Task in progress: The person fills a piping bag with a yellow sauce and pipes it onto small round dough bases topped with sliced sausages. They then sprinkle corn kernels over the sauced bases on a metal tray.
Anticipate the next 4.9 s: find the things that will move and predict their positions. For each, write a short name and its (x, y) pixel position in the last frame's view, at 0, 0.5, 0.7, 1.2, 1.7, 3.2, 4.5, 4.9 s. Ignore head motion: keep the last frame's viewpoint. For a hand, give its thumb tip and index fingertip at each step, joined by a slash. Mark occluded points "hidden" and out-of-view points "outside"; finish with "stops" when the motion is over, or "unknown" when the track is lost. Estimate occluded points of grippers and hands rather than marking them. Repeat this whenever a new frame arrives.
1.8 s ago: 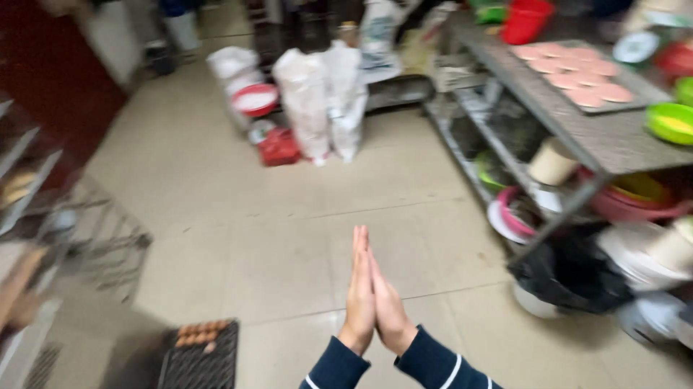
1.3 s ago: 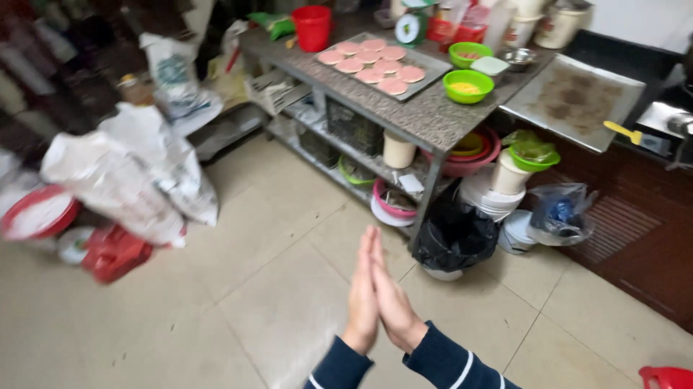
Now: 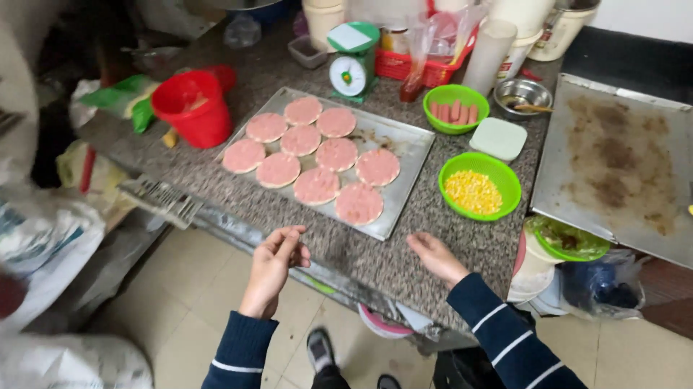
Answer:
clear plastic piping bag: (171, 136) (171, 136) (171, 136) (171, 136) (171, 136) (97, 126) (115, 192) (136, 197)
left hand: (294, 232)/(305, 229) (274, 110)/(282, 110) (263, 117)/(268, 118) (197, 170)/(208, 170) (153, 133)/(156, 130) (98, 161)/(103, 157) (93, 202)/(109, 199) (85, 202)/(106, 194)
right hand: (408, 233)/(414, 235) (400, 184)/(398, 186) (383, 169)/(380, 173) (318, 170)/(316, 171) (266, 141)/(262, 146) (127, 142)/(143, 140) (135, 162)/(128, 162) (165, 172)/(147, 181)

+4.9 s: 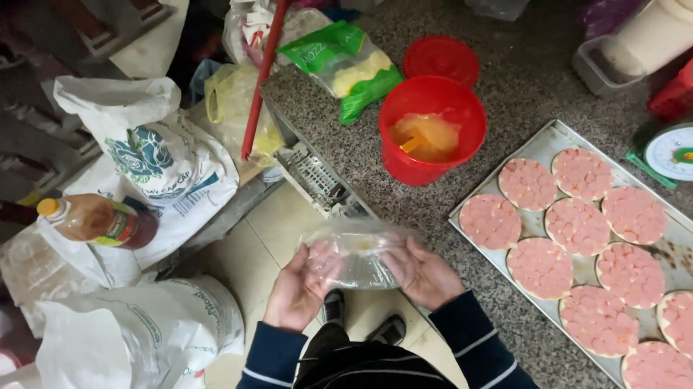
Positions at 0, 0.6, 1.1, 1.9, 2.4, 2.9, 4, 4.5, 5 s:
red plastic bucket: (431, 129) (431, 129) (431, 129) (431, 129) (431, 129) (419, 134) (412, 128) stops
yellow plastic spatula: (412, 144) (412, 144) (412, 144) (412, 144) (412, 144) (412, 144) (394, 125) (402, 121) (403, 143)
clear plastic piping bag: (357, 253) (337, 219) (375, 234) (451, 284) (524, 247) (566, 199) (540, 189) (531, 202) (525, 209)
left hand: (303, 246)/(326, 240) (271, 179)/(293, 189) (325, 195)/(352, 194) (394, 234)/(416, 240) (392, 186)/(414, 209) (366, 128)/(379, 130) (409, 140)/(407, 143) (400, 114)/(394, 118) (403, 146)/(400, 147)
right hand: (409, 238)/(376, 235) (416, 233)/(386, 202) (394, 272)/(374, 225) (448, 256)/(465, 204) (536, 240)/(525, 232) (558, 165)/(559, 152) (528, 167)/(526, 138) (518, 176)/(520, 155) (536, 181)/(541, 173)

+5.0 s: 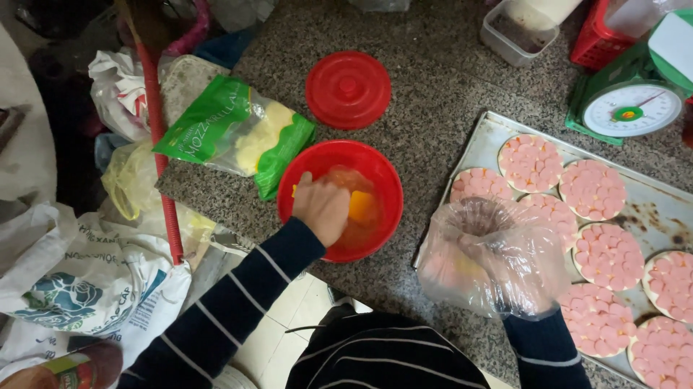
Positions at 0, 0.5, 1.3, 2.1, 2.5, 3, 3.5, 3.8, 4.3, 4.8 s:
yellow plastic spatula: (341, 203) (345, 202) (397, 206) (403, 212) (416, 211) (391, 149) (328, 179) (327, 194) (342, 210) (346, 182)
clear plastic piping bag: (493, 256) (491, 256) (452, 245) (469, 240) (451, 256) (458, 248) (476, 247) (472, 252) (473, 257) (468, 251)
left hand: (341, 212)/(338, 214) (339, 197)/(338, 201) (372, 219)/(382, 204) (385, 210)/(379, 208) (410, 189)/(399, 195) (359, 129)/(359, 148) (322, 173)/(320, 184) (324, 198)/(322, 204) (338, 208)/(331, 211) (332, 181)/(337, 175)
right hand: (494, 225)/(496, 214) (457, 235)/(471, 225) (407, 228)/(436, 189) (416, 233)/(423, 196) (395, 180)/(411, 159) (458, 199)/(442, 210) (420, 248)/(468, 203) (454, 224)/(464, 202) (426, 255)/(466, 213) (420, 234)/(453, 201)

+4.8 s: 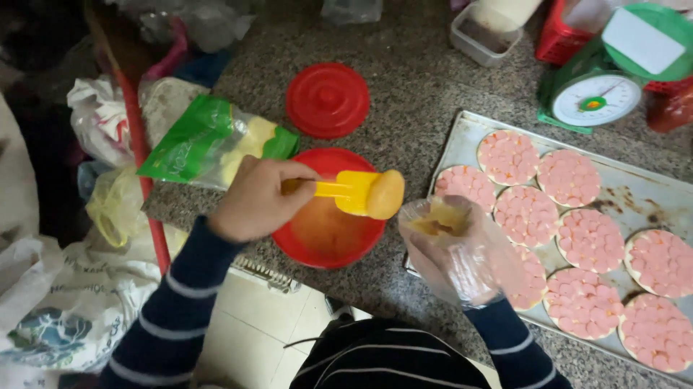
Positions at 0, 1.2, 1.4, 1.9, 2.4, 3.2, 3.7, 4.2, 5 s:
red plastic bucket: (328, 209) (328, 209) (328, 209) (328, 209) (328, 209) (328, 209) (328, 209) (328, 209) (394, 115)
yellow plastic spatula: (330, 189) (309, 186) (312, 200) (333, 224) (329, 214) (376, 230) (306, 203) (402, 34) (402, 34)
clear plastic piping bag: (455, 246) (465, 238) (463, 242) (457, 254) (459, 259) (462, 241) (475, 242) (479, 257) (508, 339)
left hand: (316, 189)/(321, 182) (303, 188)/(298, 194) (306, 204)/(302, 214) (323, 230)/(319, 234) (320, 207)/(323, 209) (368, 255)/(379, 232) (297, 210)/(293, 218) (270, 213)/(257, 190) (332, 130)/(359, 128)
right hand: (407, 234)/(436, 199) (427, 220)/(455, 195) (423, 220)/(444, 198) (418, 238)/(453, 211) (408, 248)/(448, 216) (415, 217)/(450, 188) (441, 223)/(482, 196) (448, 236)/(487, 211) (477, 315)/(532, 292)

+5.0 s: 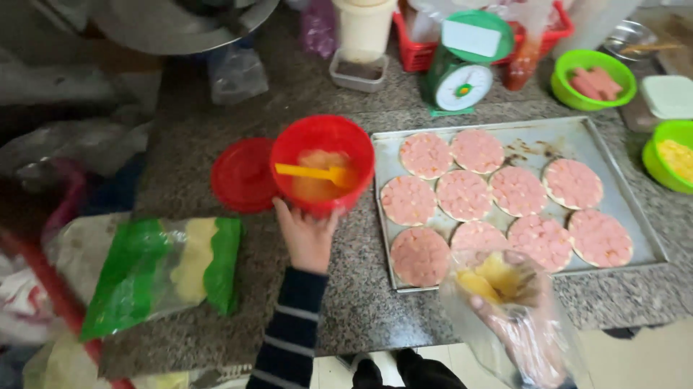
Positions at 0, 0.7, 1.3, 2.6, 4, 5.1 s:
red plastic bucket: (322, 164) (305, 101) stops
clear plastic piping bag: (507, 308) (606, 347) outside outside outside outside
left hand: (274, 201)/(296, 187) (423, 210)/(428, 215) (617, 289)/(641, 306) outside outside outside
right hand: (474, 302)/(503, 258) (576, 345)/(608, 288) outside (675, 162)/(660, 142) outside outside

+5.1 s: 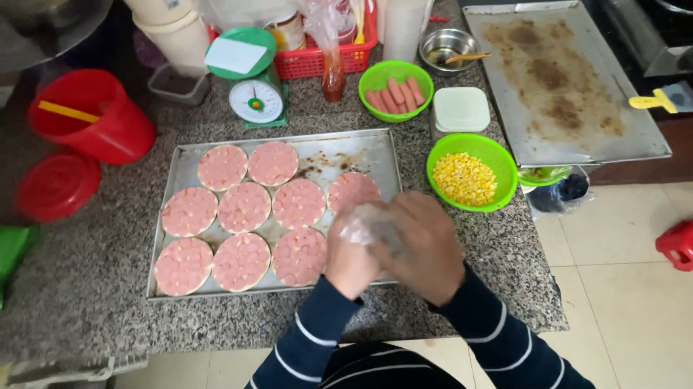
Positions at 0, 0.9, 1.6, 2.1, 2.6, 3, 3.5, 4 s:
clear plastic piping bag: (370, 230) (184, 226) (145, 184) (144, 147) (175, 137) (184, 142) (191, 166) (165, 171)
left hand: (376, 216)/(374, 197) (133, 199)/(172, 236) (101, 160)/(136, 189) (131, 127)/(158, 155) (179, 121)/(196, 151) (195, 124)/(205, 149) (202, 157)/(205, 157) (184, 153)/(179, 161)
right hand: (368, 237)/(379, 224) (268, 226)/(265, 221) (253, 200)/(251, 203) (258, 175)/(257, 177) (269, 164)/(266, 175) (270, 170)/(269, 181) (264, 172)/(264, 185) (262, 173)/(263, 186)

